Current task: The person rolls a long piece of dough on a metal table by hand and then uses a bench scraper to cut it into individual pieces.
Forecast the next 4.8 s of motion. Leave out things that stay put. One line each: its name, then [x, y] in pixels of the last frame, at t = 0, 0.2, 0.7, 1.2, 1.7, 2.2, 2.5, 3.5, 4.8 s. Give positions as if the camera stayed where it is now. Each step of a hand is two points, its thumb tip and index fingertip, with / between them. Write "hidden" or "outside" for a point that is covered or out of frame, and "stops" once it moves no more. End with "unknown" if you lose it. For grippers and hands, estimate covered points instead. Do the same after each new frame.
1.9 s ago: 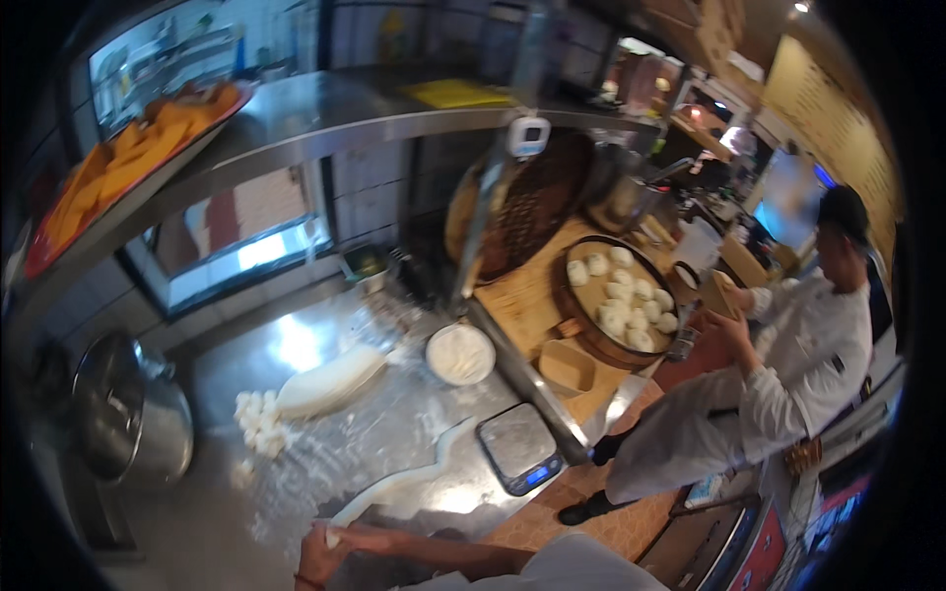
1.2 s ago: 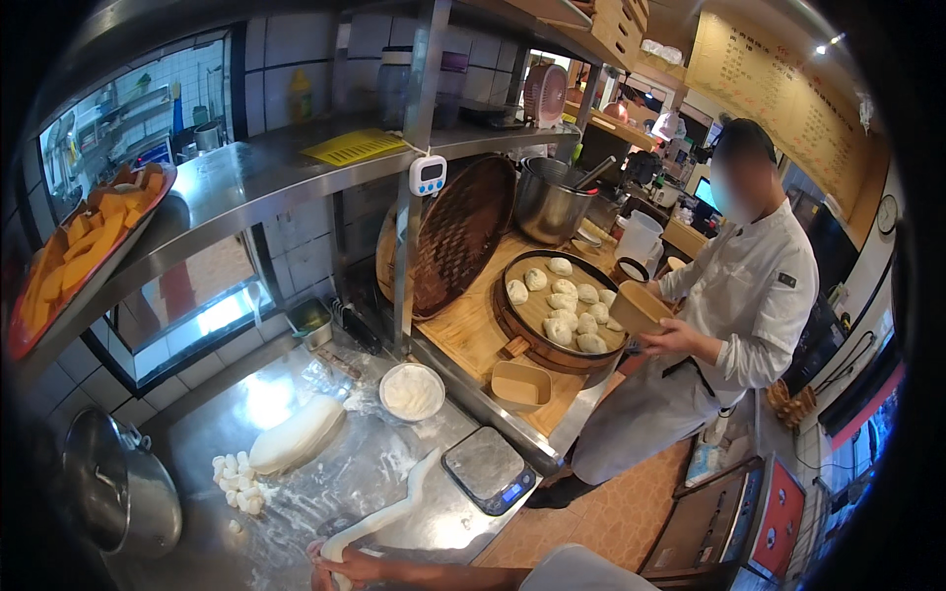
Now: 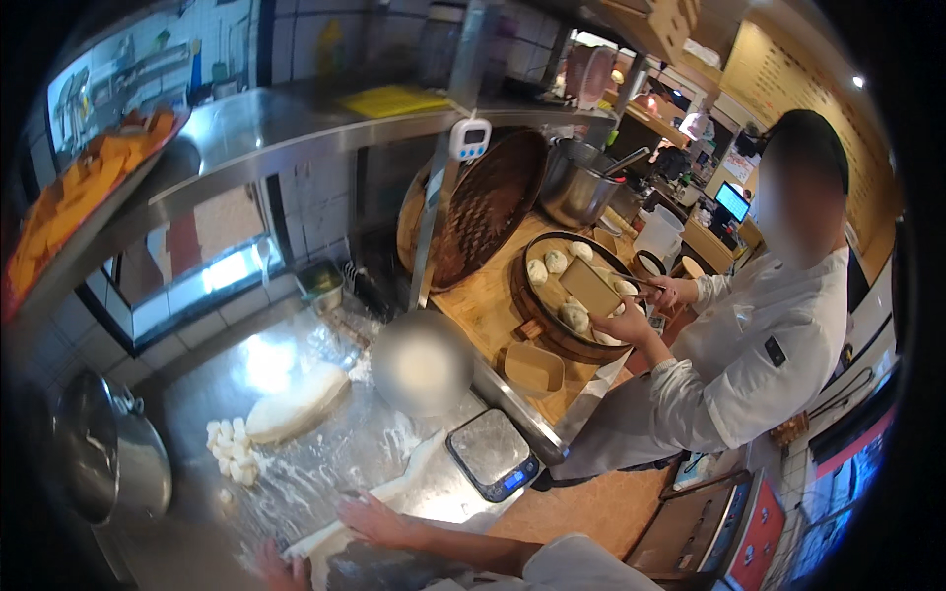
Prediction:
long dough rope: [381, 496] [388, 494] [374, 503] [370, 511] [369, 514] [386, 541] [351, 502] [378, 549] [362, 551]
left hand: [308, 567]/[293, 560] [292, 525]/[283, 514] [305, 544]/[275, 532] [314, 568]/[285, 549] [329, 559]/[300, 544] [350, 578]/[331, 561] [291, 558]/[277, 550] [364, 560]/[355, 549] [398, 546]/[387, 527]
right hand: [353, 536]/[338, 513] [313, 527]/[298, 504] [334, 538]/[319, 514] [345, 557]/[328, 534] [359, 556]/[341, 536] [399, 543]/[383, 518] [360, 509]/[350, 482] [432, 533]/[414, 513] [407, 533]/[395, 509]

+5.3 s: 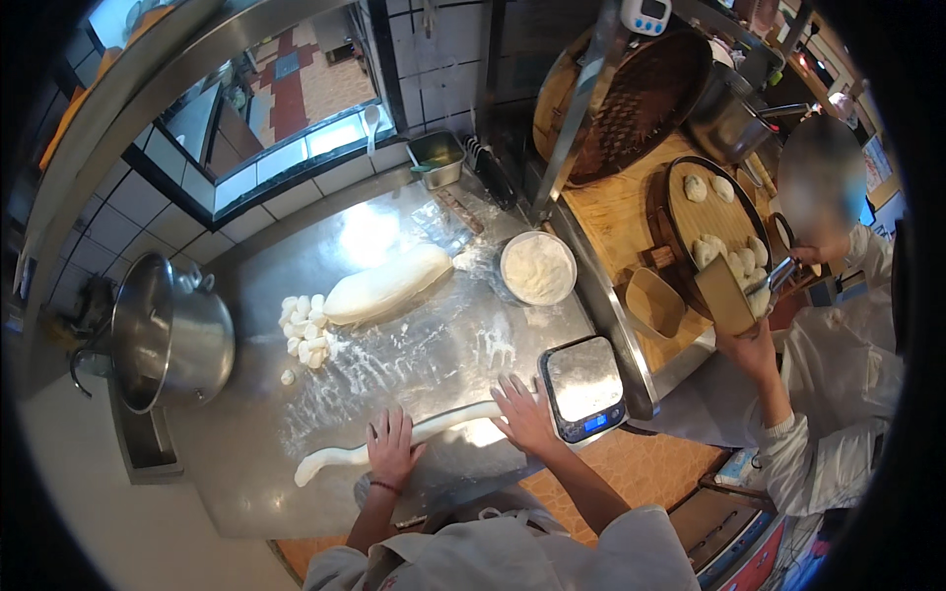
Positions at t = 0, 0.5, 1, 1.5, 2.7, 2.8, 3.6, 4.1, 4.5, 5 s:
long dough rope: [421, 430] [410, 422] [400, 430] [396, 434] [406, 428] [409, 428] [463, 410] [463, 416] [462, 418] [415, 434]
left hand: [417, 441]/[403, 414] [391, 441]/[377, 428] [390, 445]/[375, 430] [327, 476]/[312, 462] [305, 474]/[301, 464] [313, 476]/[308, 464] [442, 431]/[438, 406] [444, 425]/[439, 401] [445, 427]/[441, 404] [452, 434]/[440, 417]
right hand: [495, 419]/[497, 393] [514, 399]/[511, 382] [483, 407]/[475, 385] [494, 408]/[485, 390] [523, 393]/[512, 382] [523, 395]/[512, 384] [447, 272]/[447, 255] [451, 235]/[453, 225] [453, 237]/[456, 221] [453, 238]/[464, 230]

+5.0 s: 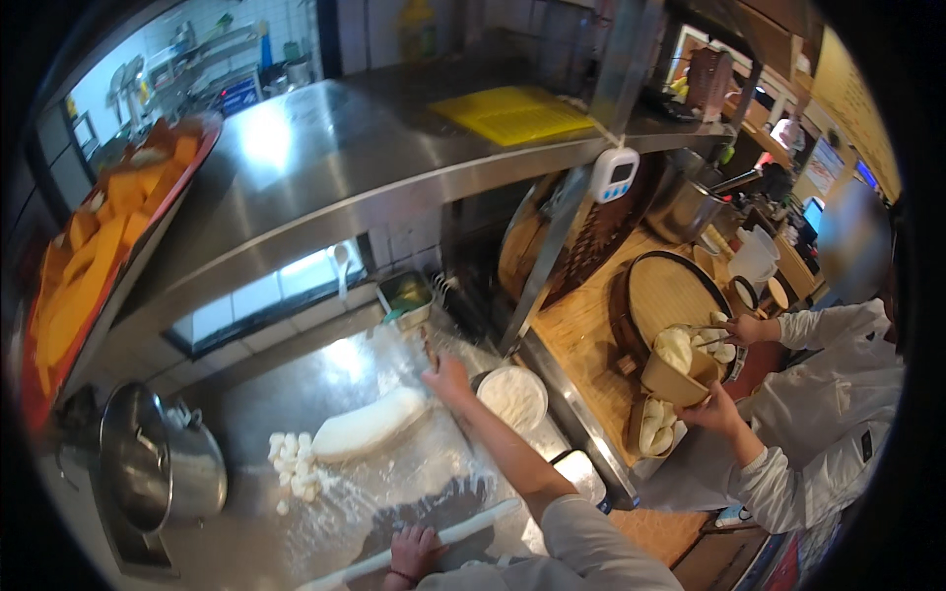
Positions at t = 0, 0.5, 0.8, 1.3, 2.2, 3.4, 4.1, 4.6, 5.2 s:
metal bench scraper with wooden handle: [414, 350] [528, 496] [523, 504] [529, 503] [509, 504] [617, 532] [629, 533] [625, 522] [575, 511]
left hand: [446, 547]/[433, 534] [481, 531]/[470, 513] [489, 518]/[481, 502] [498, 511]/[490, 495] [499, 512]/[495, 498] [480, 527]/[469, 503] [467, 523]/[457, 511] [428, 546]/[413, 533] [291, 518]/[273, 515]
right hand: [426, 372]/[435, 363] [539, 505]/[545, 493] [526, 518]/[531, 500] [529, 514]/[533, 499] [511, 514]/[520, 504] [606, 543]/[614, 535] [623, 540]/[630, 530] [621, 528]/[630, 518] [585, 517]/[592, 501]

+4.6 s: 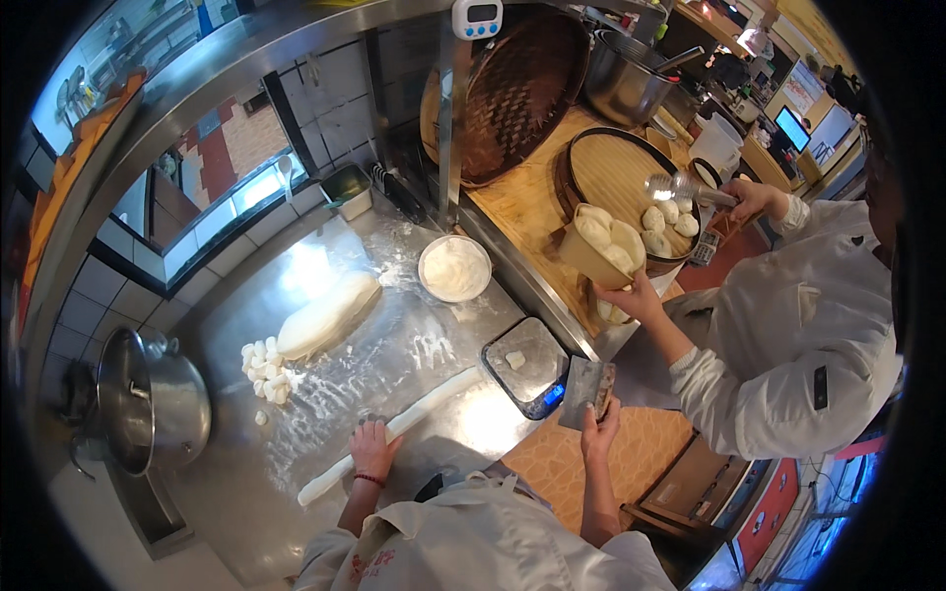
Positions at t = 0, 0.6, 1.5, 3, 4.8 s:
metal bench scraper with wooden handle: [587, 393] [533, 375] [380, 358] [493, 431] [490, 435]
small dough scrap: [262, 418] [260, 420] [377, 370] hidden hidden
left hand: [400, 437]/[383, 424] [273, 429]/[257, 430] [390, 374]/[382, 365] [430, 357]/[425, 354] [490, 358]/[489, 352]
right hand: [589, 406]/[598, 394] [547, 391]/[552, 373] [405, 371]/[400, 353] [502, 443]/[507, 427] [503, 363]/[500, 359]

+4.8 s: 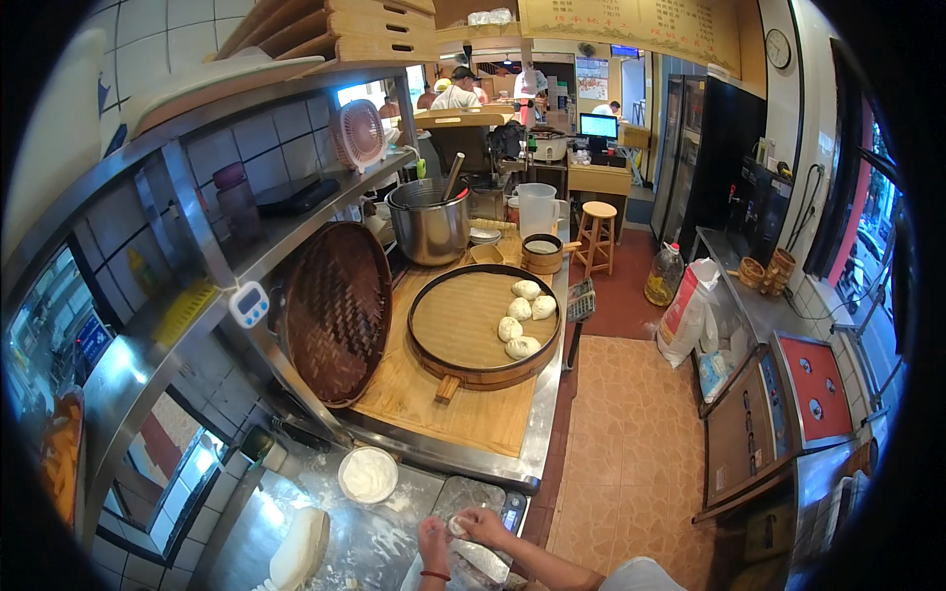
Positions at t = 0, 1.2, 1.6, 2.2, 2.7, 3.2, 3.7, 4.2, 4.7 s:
long dough rope: [414, 576] [414, 576] [414, 576] [414, 576] [414, 576] [414, 576] outside stops
metal bench scraper with wooden handle: [482, 560] [482, 560] [482, 560] [482, 560] [466, 577] [469, 571] [462, 575] [483, 564] [543, 496]
small rounded dough piece: [457, 526] hidden hidden hidden [381, 575] [425, 539] [329, 563] stops
left hand: [441, 523]/[441, 519] [419, 531]/[439, 515] [419, 550]/[432, 526] [429, 559]/[436, 543] [351, 576]/[376, 567] [408, 532]/[429, 526] [427, 558]/[408, 549] [437, 571]/[419, 561] [440, 574]/[419, 563]
right hand: [453, 521]/[450, 520] [408, 542]/[397, 523] [412, 553]/[404, 531] [418, 555]/[410, 535] [489, 583]/[484, 564] [486, 583]/[482, 561] [486, 585]/[485, 568] [501, 574]/[506, 565] [548, 510]/[556, 499]

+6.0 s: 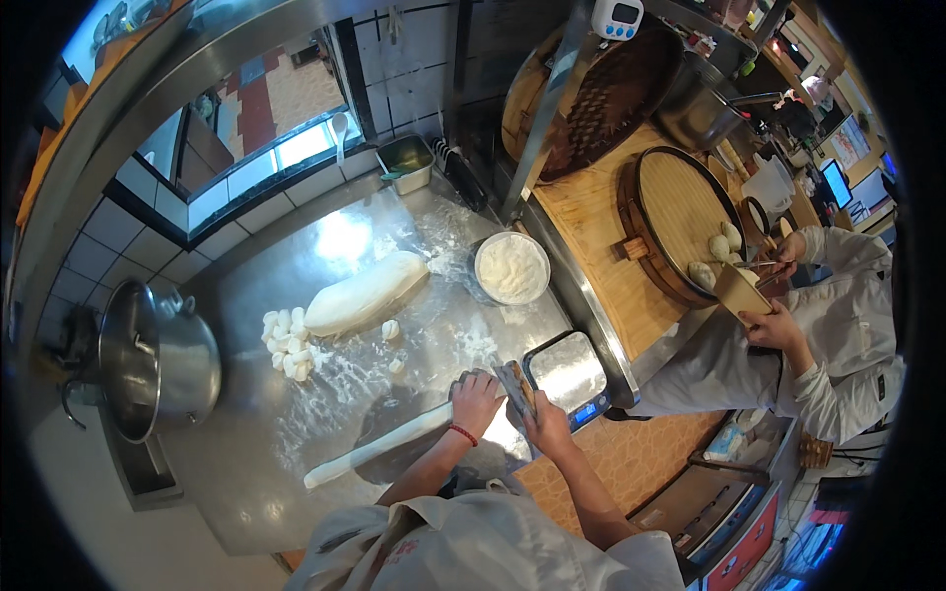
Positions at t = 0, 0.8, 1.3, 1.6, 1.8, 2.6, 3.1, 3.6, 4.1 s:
long dough rope: [405, 433] [387, 439] [384, 444] [377, 447] [372, 448] [362, 450] [361, 452] [354, 454] [352, 456]
metal bench scraper with wooden handle: [516, 392] [499, 396] [494, 374] [486, 397] [482, 399] [470, 405] [472, 379] [458, 411] [456, 388]
left hand: [502, 397]/[497, 380] [492, 402]/[484, 383] [473, 410]/[465, 391] [476, 410]/[466, 391] [478, 409]/[470, 391] [470, 416]/[459, 395] [451, 422]/[440, 404] [459, 420]/[447, 399] [447, 423]/[435, 405]
right hand: [525, 413]/[534, 398] [512, 420]/[520, 405] [501, 388]/[511, 377] [502, 419]/[509, 404] [501, 426]/[507, 413] [492, 433]/[498, 418] [482, 399]/[491, 389] [478, 436]/[484, 423] [466, 408]/[477, 397]

